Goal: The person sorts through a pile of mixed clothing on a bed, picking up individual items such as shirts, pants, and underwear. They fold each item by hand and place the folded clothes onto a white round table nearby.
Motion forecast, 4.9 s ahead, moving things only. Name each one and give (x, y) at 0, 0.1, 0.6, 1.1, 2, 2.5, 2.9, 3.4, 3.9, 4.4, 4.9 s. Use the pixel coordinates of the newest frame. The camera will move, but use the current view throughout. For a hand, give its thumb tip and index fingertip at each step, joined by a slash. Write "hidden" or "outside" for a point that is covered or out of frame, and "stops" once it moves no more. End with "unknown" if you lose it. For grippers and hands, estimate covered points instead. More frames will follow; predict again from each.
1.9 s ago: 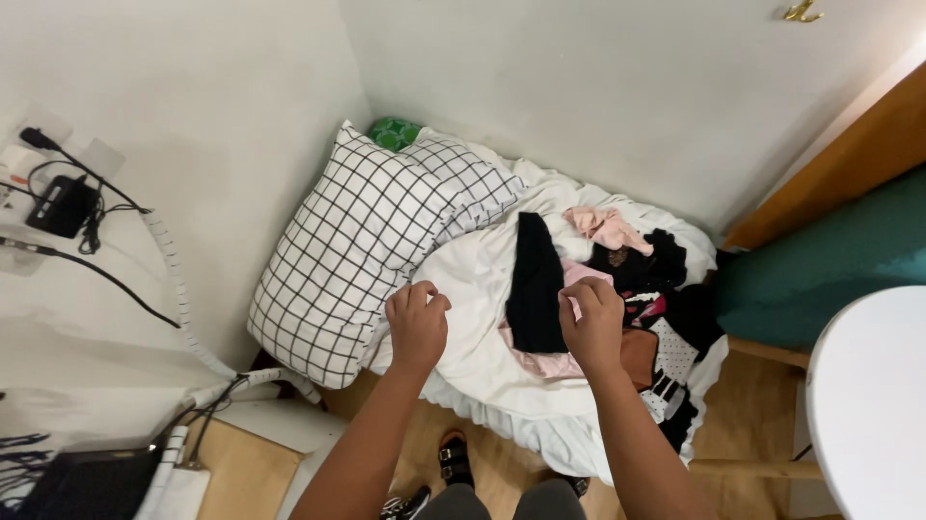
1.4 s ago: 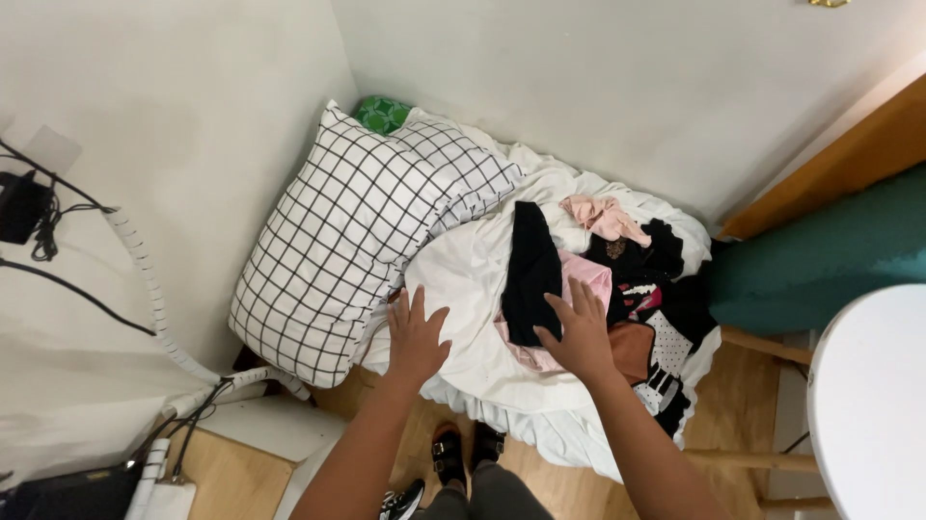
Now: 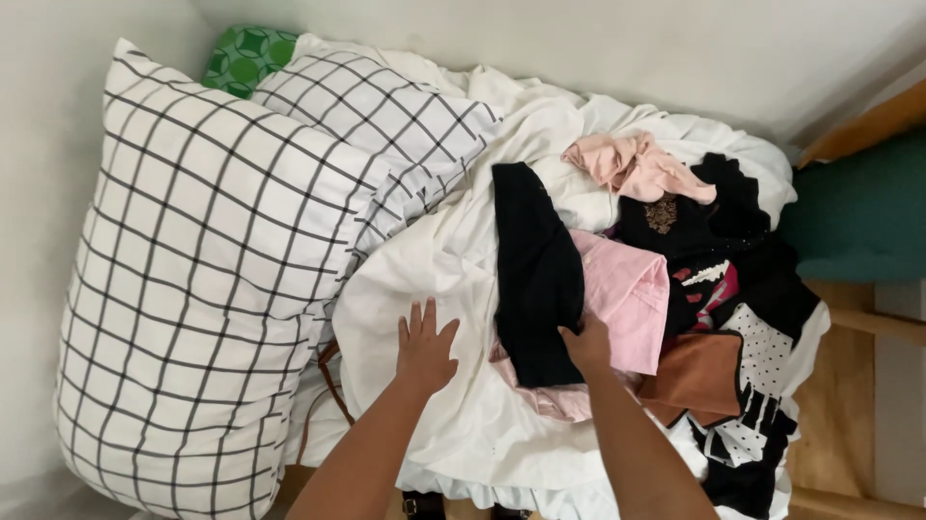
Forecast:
black top: (537, 277) (534, 281) (486, 330) (529, 309) (441, 288) (370, 295) (384, 322) (387, 273) (595, 358) (738, 281) (629, 314)
left hand: (453, 364)/(454, 320) (464, 362)/(462, 325) (466, 350)/(445, 325) (513, 326)/(498, 310) (356, 239)/(370, 227) (277, 236)/(291, 227) (381, 257)/(398, 242) (327, 238)/(330, 207) (486, 393)/(505, 313) (486, 254)/(472, 222) (587, 357)/(574, 316)
right hand: (561, 327)/(576, 321) (547, 331)/(560, 328) (488, 421)/(492, 417) (522, 286)/(522, 258) (517, 264)/(505, 252) (621, 205)/(638, 247) (432, 307)/(436, 270) (481, 271)/(485, 254) (630, 300)/(632, 284) (866, 266)/(895, 249) (608, 306)/(601, 300)

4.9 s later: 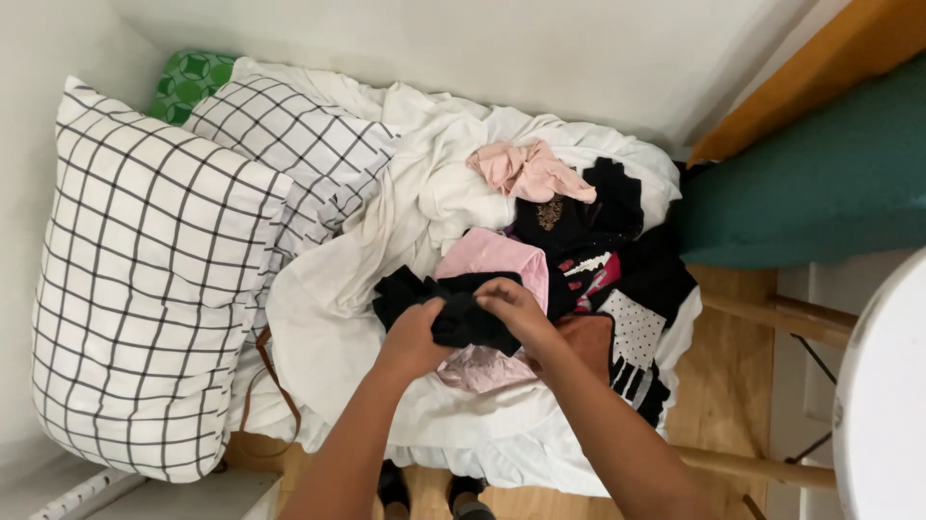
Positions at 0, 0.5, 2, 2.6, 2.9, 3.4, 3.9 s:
black top: (456, 311) (419, 318) (380, 383) (294, 406) (307, 419) (273, 428) (321, 402)
light pink garment: (495, 260) (499, 264) (437, 336) (378, 296) (369, 380) (357, 366) (435, 372)
left hand: (457, 344)/(447, 311) (363, 338)/(358, 306) (399, 350)/(379, 300) (179, 327)/(192, 314) (323, 358)/(332, 329) (307, 396)/(283, 324) (323, 389)/(316, 327)
right hand: (484, 301)/(480, 295) (499, 270)/(514, 268) (414, 328)/(408, 277) (606, 273)/(621, 261) (378, 381)/(374, 326) (434, 296)/(426, 290) (480, 260)/(506, 243)

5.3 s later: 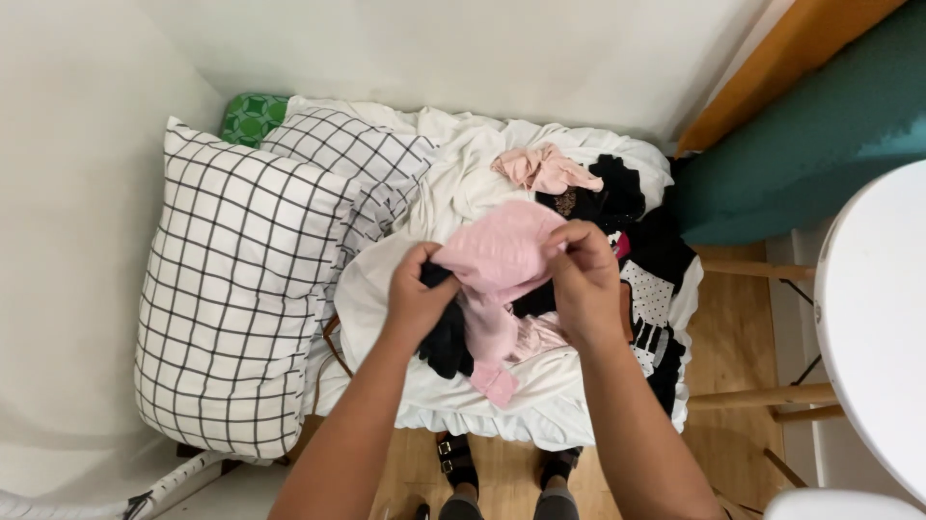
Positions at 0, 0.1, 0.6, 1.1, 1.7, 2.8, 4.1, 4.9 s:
black top: (443, 337) (443, 316) (444, 297) (454, 315) (464, 324) (462, 305) (446, 302) (378, 431)
light pink garment: (498, 272) (505, 252) (505, 295) (518, 298) (529, 306) (546, 301) (539, 318) (431, 414)
brown and gray black-trimmed garment: (625, 308) (625, 308) (595, 320) (588, 328) (569, 259) (512, 272) (532, 279) (303, 393)
white polka-dot garment: (648, 299) (648, 299) (648, 299) (648, 299) (648, 299) (624, 315) (543, 179) (427, 330)
left hand: (459, 279)/(450, 253) (460, 267)/(449, 237) (481, 304)/(479, 283) (517, 327)/(493, 296) (541, 326)/(508, 281) (525, 297)/(525, 281) (498, 288)/(483, 260) (397, 333)/(397, 308)
right hand: (544, 253)/(547, 245) (560, 237)/(566, 228) (602, 298)/(617, 282) (587, 320)/(600, 287) (570, 260)/(575, 254) (612, 294)/(637, 261) (593, 251)/(601, 249) (419, 278)/(415, 253)

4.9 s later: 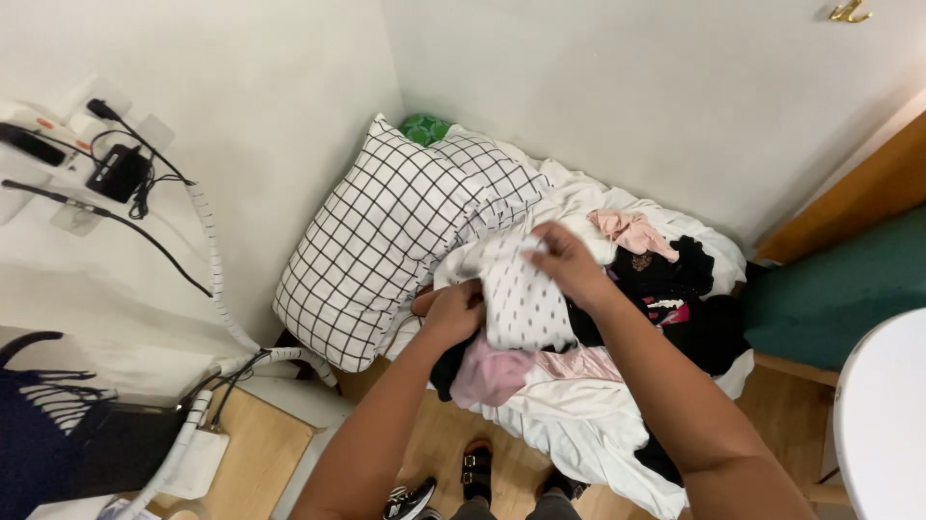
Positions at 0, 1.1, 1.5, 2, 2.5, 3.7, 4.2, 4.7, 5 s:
black top: (447, 368) (450, 349) (480, 368) (475, 360) (505, 365) (660, 400) (619, 398) (564, 399) (479, 442)
light pink garment: (489, 373) (479, 322) (516, 332) (523, 357) (558, 372) (722, 409) (674, 392) (619, 412) (534, 441)
brown and gray black-trimmed garment: (425, 303) (404, 299) (498, 281) (532, 305) (584, 321) (737, 299) (762, 320) (716, 312) (577, 304)
white polka-dot garment: (518, 296) (508, 318) (558, 293) (640, 299) (648, 344) (818, 418) (824, 420) (743, 419) (609, 415)
left hand: (487, 302)/(492, 287) (470, 260)/(472, 246) (492, 264)/(499, 255) (516, 284)/(524, 281) (585, 311)/(575, 290) (720, 338)/(733, 324) (668, 329)/(666, 322) (633, 369)/(634, 349) (531, 391)/(527, 372)
right hand: (523, 261)/(526, 244) (506, 262)/(499, 255) (572, 245)/(565, 237) (658, 248)/(665, 242) (623, 307)/(657, 253) (773, 361)/(777, 330) (848, 331)/(834, 324) (758, 326)/(741, 318) (621, 320)/(610, 308)

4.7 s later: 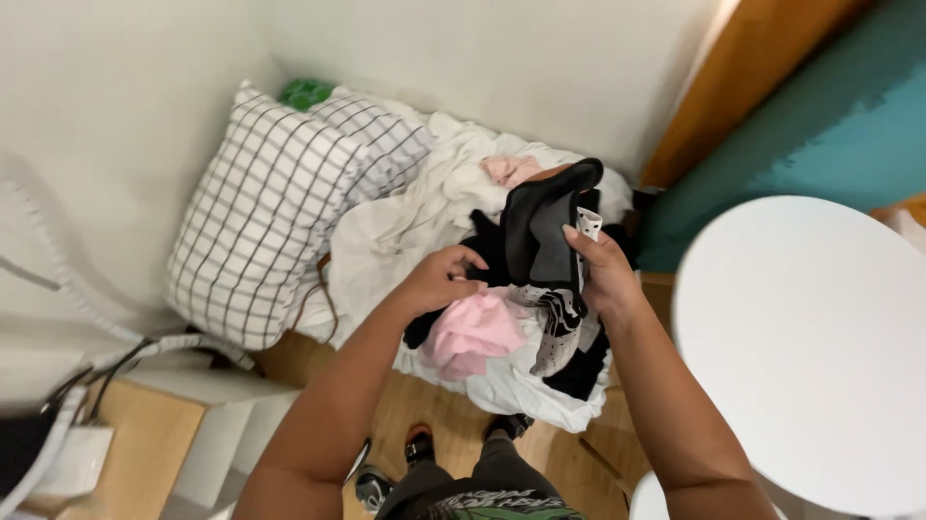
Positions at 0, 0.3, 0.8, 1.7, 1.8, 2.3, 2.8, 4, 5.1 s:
black top: (420, 329) (346, 381) (235, 441) (277, 475) (275, 488) (270, 513) outside (339, 467) (768, 245)
light pink garment: (472, 332) (389, 374) (317, 405) (332, 452) (327, 455) (330, 455) (323, 482) (385, 448) outside
brown and gray black-trimmed garment: (547, 227) (413, 236) (226, 303) (141, 409) (126, 420) (105, 443) outside outside hidden
white polka-dot garment: (561, 315) (422, 335) (270, 352) (226, 400) (219, 411) (229, 422) (214, 491) (376, 373) (827, 327)
left hand: (480, 291)/(481, 273) (387, 327)/(384, 310) (317, 352)/(272, 314) (298, 399)/(285, 406) (292, 405)/(280, 412) (288, 445)/(243, 439) (267, 469)/(264, 463) (357, 374)/(362, 357) (777, 264)/(789, 218)
right hand: (572, 231)/(562, 228) (444, 244)/(438, 234) (276, 308)/(262, 307) (168, 331)/(170, 326) (162, 336)/(166, 334) (138, 350)/(139, 345) outside (416, 348)/(406, 332) (888, 247)/(890, 229)

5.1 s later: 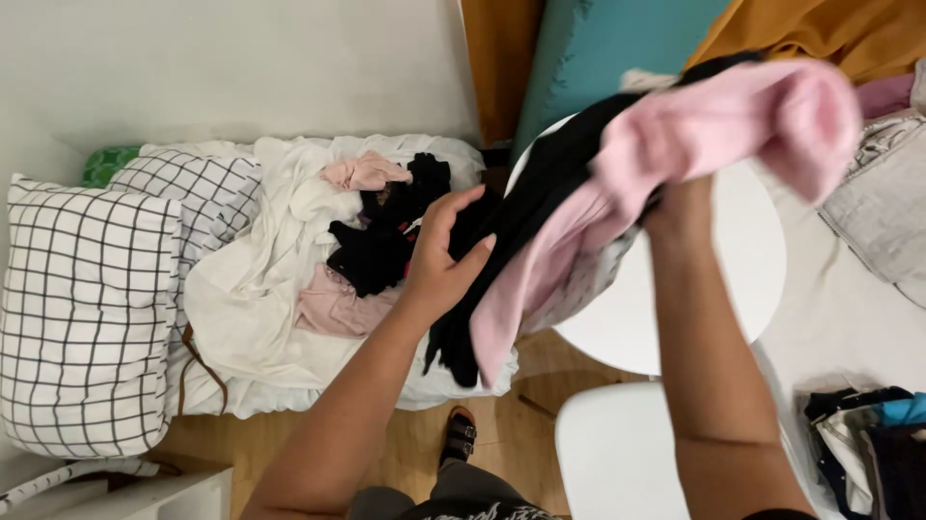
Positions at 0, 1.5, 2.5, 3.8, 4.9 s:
black top: (535, 202) (508, 232) stops
light pink garment: (666, 152) (523, 267) stops
white polka-dot garment: (593, 274) (611, 319) hidden hidden hidden
black garment with red and white print: (373, 253) (373, 253) (359, 260) (334, 261) (316, 258)
plain black pants: (465, 249) (465, 249) (465, 249) (403, 217) (251, 277)
left hand: (491, 241)/(477, 190) (329, 340)/(327, 314) (345, 301)/(335, 269) (342, 274)/(327, 248) (205, 258)/(217, 245)
right hand: (616, 175)/(627, 150) (385, 315)/(384, 278) (346, 289)/(356, 280) (369, 248)/(369, 240) (343, 330)/(331, 303)

